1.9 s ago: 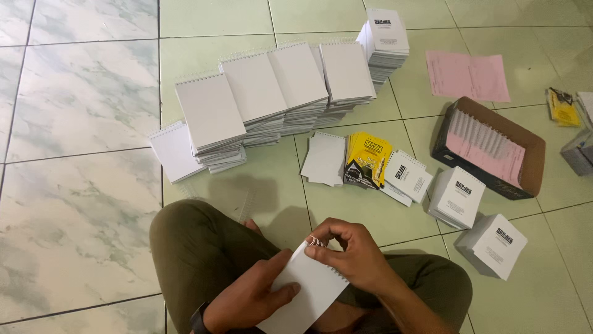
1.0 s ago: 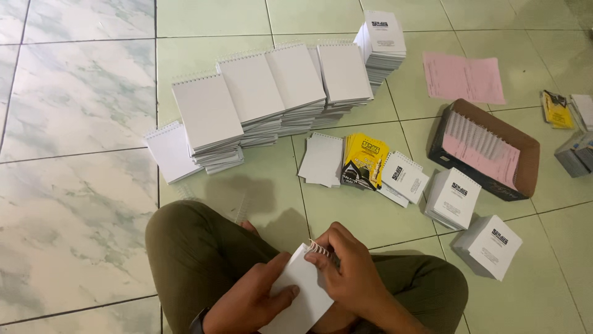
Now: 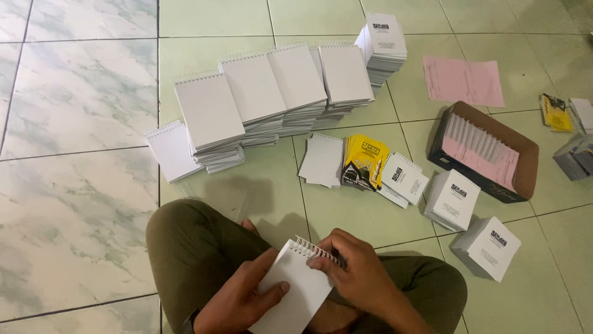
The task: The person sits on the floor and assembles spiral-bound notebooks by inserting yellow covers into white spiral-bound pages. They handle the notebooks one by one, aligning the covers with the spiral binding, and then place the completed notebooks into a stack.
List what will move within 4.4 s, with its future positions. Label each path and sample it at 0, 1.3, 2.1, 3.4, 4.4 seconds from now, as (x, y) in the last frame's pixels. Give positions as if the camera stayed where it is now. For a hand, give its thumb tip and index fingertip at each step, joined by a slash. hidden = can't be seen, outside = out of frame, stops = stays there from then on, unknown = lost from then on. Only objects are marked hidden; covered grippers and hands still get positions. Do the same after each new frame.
left hand: (289, 287)/(287, 277) (286, 281)/(288, 266) (287, 297)/(281, 289) (288, 302)/(284, 284) (286, 305)/(287, 284)
right hand: (311, 262)/(318, 257) (315, 265)/(332, 264) (306, 267)/(310, 267) (294, 269)/(298, 258) (312, 286)/(319, 264)

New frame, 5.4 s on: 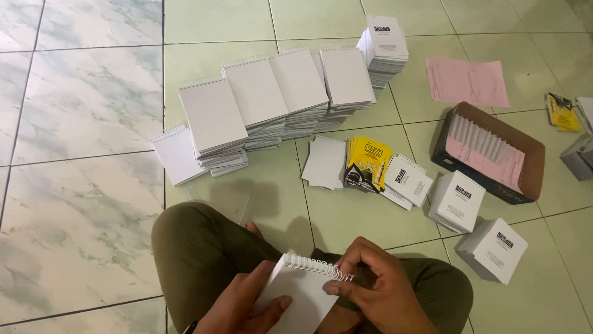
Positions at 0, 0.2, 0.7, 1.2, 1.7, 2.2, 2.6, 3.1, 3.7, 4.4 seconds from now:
white spiral notebook: (296, 301) (298, 302) (296, 303) (300, 303) (302, 305) (302, 308) (296, 300) (269, 285) (164, 154) (177, 153)
block of punched white pages with logo: (408, 180) (408, 180) (408, 180) (408, 180) (408, 180) (408, 180) (408, 180) (408, 180) (408, 180) (427, 182)
left hand: (287, 301)/(284, 281) (287, 306)/(285, 283) (289, 304)/(286, 282) (293, 306)/(284, 292) (292, 310)/(285, 296) (289, 316)/(284, 299) (285, 304)/(276, 296) (262, 281)/(257, 271) (148, 149)/(133, 154) (205, 189)/(197, 196)
right hand: (324, 286)/(346, 278) (327, 287)/(341, 282) (317, 279)/(320, 271) (315, 270)/(322, 271) (317, 276)/(312, 274) (309, 294)/(332, 281) (316, 288)/(326, 280) (302, 266)/(300, 252) (320, 245)/(317, 236) (408, 206)/(414, 192)

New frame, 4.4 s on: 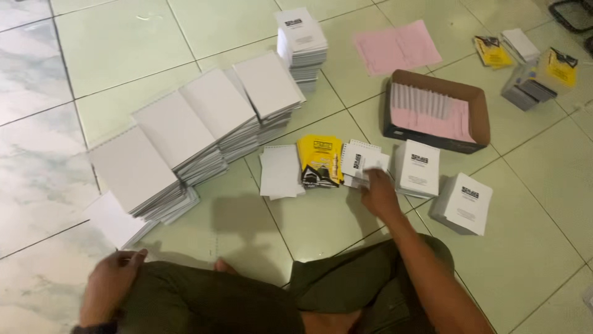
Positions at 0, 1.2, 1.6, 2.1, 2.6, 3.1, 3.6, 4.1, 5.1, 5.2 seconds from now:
block of punched white pages with logo: (365, 163) (335, 192) (291, 212) (288, 214) (272, 217) (153, 271) stops
blank white cover sheet: (281, 171) (281, 171) (281, 171) (281, 171) (281, 171) (273, 164) (275, 168) (275, 158) (316, 160) (315, 159)
left hand: (144, 252)/(141, 260) (262, 245)/(242, 215) (279, 216)/(278, 203) (279, 222)/(276, 206) (264, 229)/(262, 215) (158, 274)/(154, 269) (165, 269)/(162, 257) stops
right hand: (362, 188)/(364, 172) (337, 204)/(341, 186) (306, 215)/(305, 200) (306, 221)/(304, 214) (286, 226)/(292, 210) (255, 194)/(257, 172) (284, 197)/(269, 186) (283, 170)/(278, 153) (326, 181)/(321, 182) (321, 184)/(318, 183)

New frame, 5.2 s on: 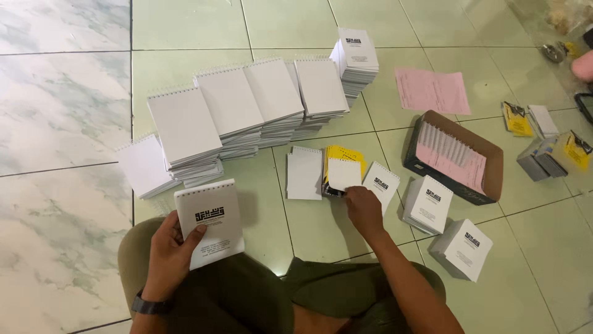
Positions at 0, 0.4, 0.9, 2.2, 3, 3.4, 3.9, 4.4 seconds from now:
block of punched white pages with logo: (210, 224) (262, 232) (283, 237) (302, 228) (301, 214) (296, 209) (232, 241) (237, 242)
blank white cover sheet: (345, 173) (360, 166) (293, 227) (302, 229) (298, 215) (296, 209) (232, 243) (237, 243)
yellow printed cover: (346, 168) (367, 164) (295, 224) (303, 221) hidden hidden hidden hidden
left hand: (203, 226)/(200, 215) (255, 230)/(258, 216) (278, 226)/(281, 221) (292, 230)/(285, 212) (289, 204)/(290, 207) (286, 213)/(282, 207) (223, 237)/(225, 224) (229, 236)/(218, 247)
right hand: (349, 198)/(346, 196) (371, 181)/(373, 179) (294, 267)/(293, 252) (312, 228)/(329, 200) (308, 225)/(310, 211) (305, 217)/(309, 208) (232, 229)/(237, 233) (289, 215)/(285, 209)

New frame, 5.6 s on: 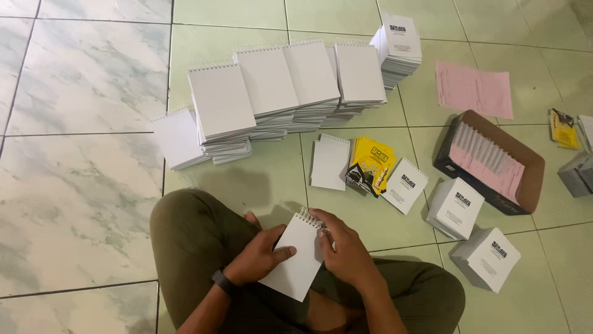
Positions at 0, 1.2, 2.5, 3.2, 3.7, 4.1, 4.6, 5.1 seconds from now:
block of punched white pages with logo: (295, 258) (294, 267) (295, 271) (295, 268) (298, 268) (296, 271) (294, 273) (290, 271)
white wire binding coil: (310, 220) (316, 229) (317, 231) (314, 229) (314, 228) (318, 232) (316, 236) (312, 235)
left hand: (294, 248)/(290, 248) (292, 256)/(303, 242) (294, 260)/(303, 245) (294, 259)/(304, 245) (294, 258)/(301, 251) (295, 264)/(294, 258) (291, 266)/(296, 256) (286, 262)/(292, 248)
right hand: (322, 233)/(311, 211) (320, 243)/(312, 220) (306, 232)/(302, 233) (302, 229)/(305, 229) (307, 226)/(305, 231) (308, 232)/(314, 233) (307, 240)/(314, 241) (305, 242)/(309, 238)

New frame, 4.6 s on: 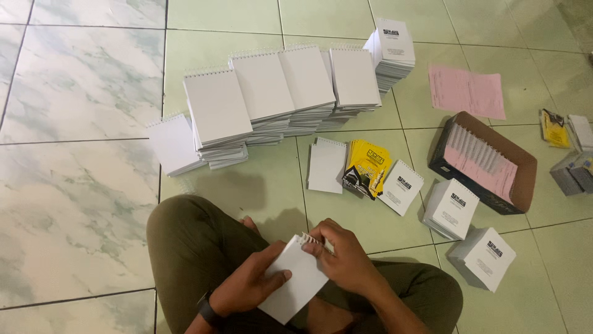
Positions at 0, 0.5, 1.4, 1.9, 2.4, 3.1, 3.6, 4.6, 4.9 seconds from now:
block of punched white pages with logo: (294, 279) (290, 278) (291, 278) (287, 278) (290, 278) (293, 291) (298, 295) (300, 295) (296, 293)
white wire binding coil: (314, 241) (311, 241) (314, 241) (309, 239) (312, 240) (313, 258) (323, 265) (326, 261) (324, 258)
left hand: (290, 273)/(295, 262) (286, 269)/(290, 254) (285, 268)/(293, 246) (280, 268)/(287, 249) (285, 271)/(289, 251) (287, 285)/(290, 267) (291, 295)/(294, 274) (291, 296)/(292, 277) (288, 291)/(292, 272)
right hand: (306, 246)/(312, 246) (303, 248)/(308, 244) (309, 255)/(319, 254) (316, 251)/(324, 254) (317, 258)/(332, 255) (313, 264)/(323, 264) (314, 269)/(308, 250) (320, 273)/(317, 267) (317, 280)/(323, 270)

